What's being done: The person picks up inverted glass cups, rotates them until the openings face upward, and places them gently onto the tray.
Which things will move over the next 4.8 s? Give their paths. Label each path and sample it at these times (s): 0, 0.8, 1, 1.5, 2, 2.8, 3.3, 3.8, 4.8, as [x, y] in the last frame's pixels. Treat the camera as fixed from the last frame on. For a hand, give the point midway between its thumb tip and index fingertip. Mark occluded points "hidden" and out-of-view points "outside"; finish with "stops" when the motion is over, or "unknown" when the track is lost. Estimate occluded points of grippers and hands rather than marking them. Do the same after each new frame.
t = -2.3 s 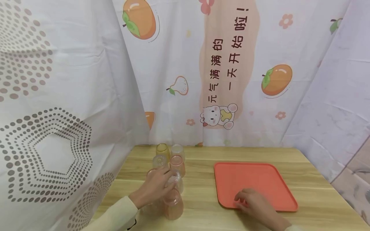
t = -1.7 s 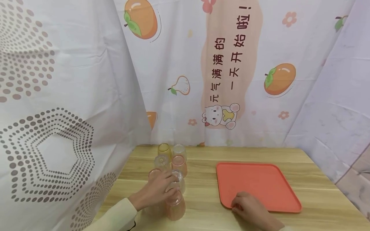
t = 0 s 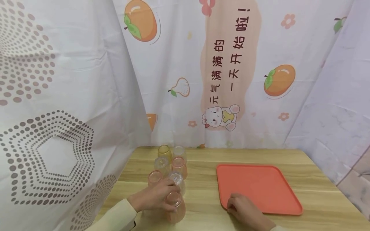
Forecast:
pink transparent cup: [176, 207] [176, 208] [177, 207] [182, 205] [187, 199] [193, 195] [198, 193] [201, 190] [206, 190]
left hand: [176, 205] [176, 205] [176, 206] [180, 202] [183, 195] [187, 194] [189, 191] [191, 188] [194, 189]
right hand: [227, 214] [228, 214] [228, 215] [228, 214] [228, 215] [229, 215] [227, 212] [223, 209] [217, 201]

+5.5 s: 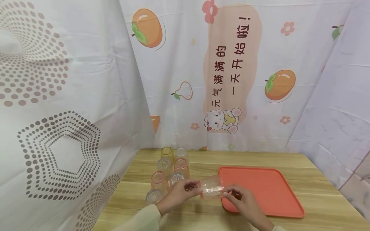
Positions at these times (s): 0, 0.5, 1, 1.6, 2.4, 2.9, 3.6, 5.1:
pink transparent cup: [212, 187] [219, 183] [226, 181] [232, 179] [237, 178] [242, 177] [250, 177] [266, 175]
left hand: [199, 189] [203, 200] [210, 205] [217, 210] [220, 209] stops
right hand: [223, 195] [230, 192] [236, 191] [241, 189] [247, 187] [252, 186] [260, 185] [274, 181]

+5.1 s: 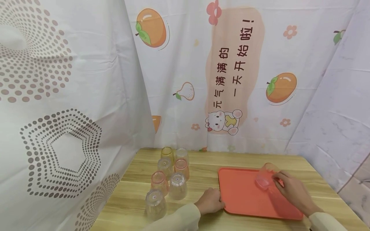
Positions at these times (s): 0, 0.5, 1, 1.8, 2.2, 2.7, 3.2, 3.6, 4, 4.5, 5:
pink transparent cup: [266, 176] [271, 175] [275, 175] [277, 173] stops
right hand: [274, 183] [279, 182] [280, 180] [283, 178] [282, 178] [281, 177] [277, 172] [278, 179] [273, 188] [264, 196] [256, 202]

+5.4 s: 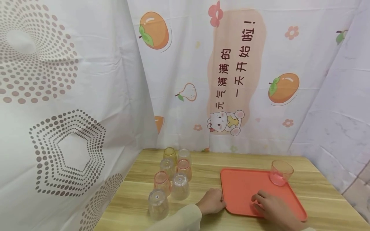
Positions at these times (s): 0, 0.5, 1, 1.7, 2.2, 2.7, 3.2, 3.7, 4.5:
left hand: [221, 207] [222, 207] [222, 208] [222, 207] [222, 208] [216, 204] [201, 197] [179, 194] [163, 201]
right hand: [254, 208] [246, 214] [241, 217] [235, 219] stops

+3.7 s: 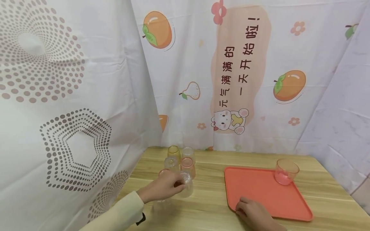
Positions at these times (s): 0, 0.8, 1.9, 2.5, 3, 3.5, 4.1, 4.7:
clear transparent cup: [162, 205] [163, 202] [164, 200] [163, 202] [163, 204] [166, 204] [169, 205] [173, 205]
left hand: [182, 191] [166, 198] [163, 201] [163, 201] [163, 203] [165, 201] [169, 200] [172, 201]

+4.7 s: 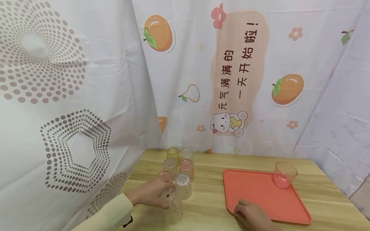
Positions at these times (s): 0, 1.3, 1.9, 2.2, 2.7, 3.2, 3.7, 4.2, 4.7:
clear transparent cup: [172, 207] [182, 206] [188, 204] [190, 203] [195, 201] [199, 200] [202, 198] [205, 199] [209, 200]
left hand: [171, 203] [181, 201] [186, 198] [189, 197] [194, 197] [197, 197] [200, 197] [201, 198] [204, 201]
right hand: [235, 220] [235, 220] [235, 219] [235, 220] [235, 219] [235, 220] [231, 217] [228, 211] [226, 212]

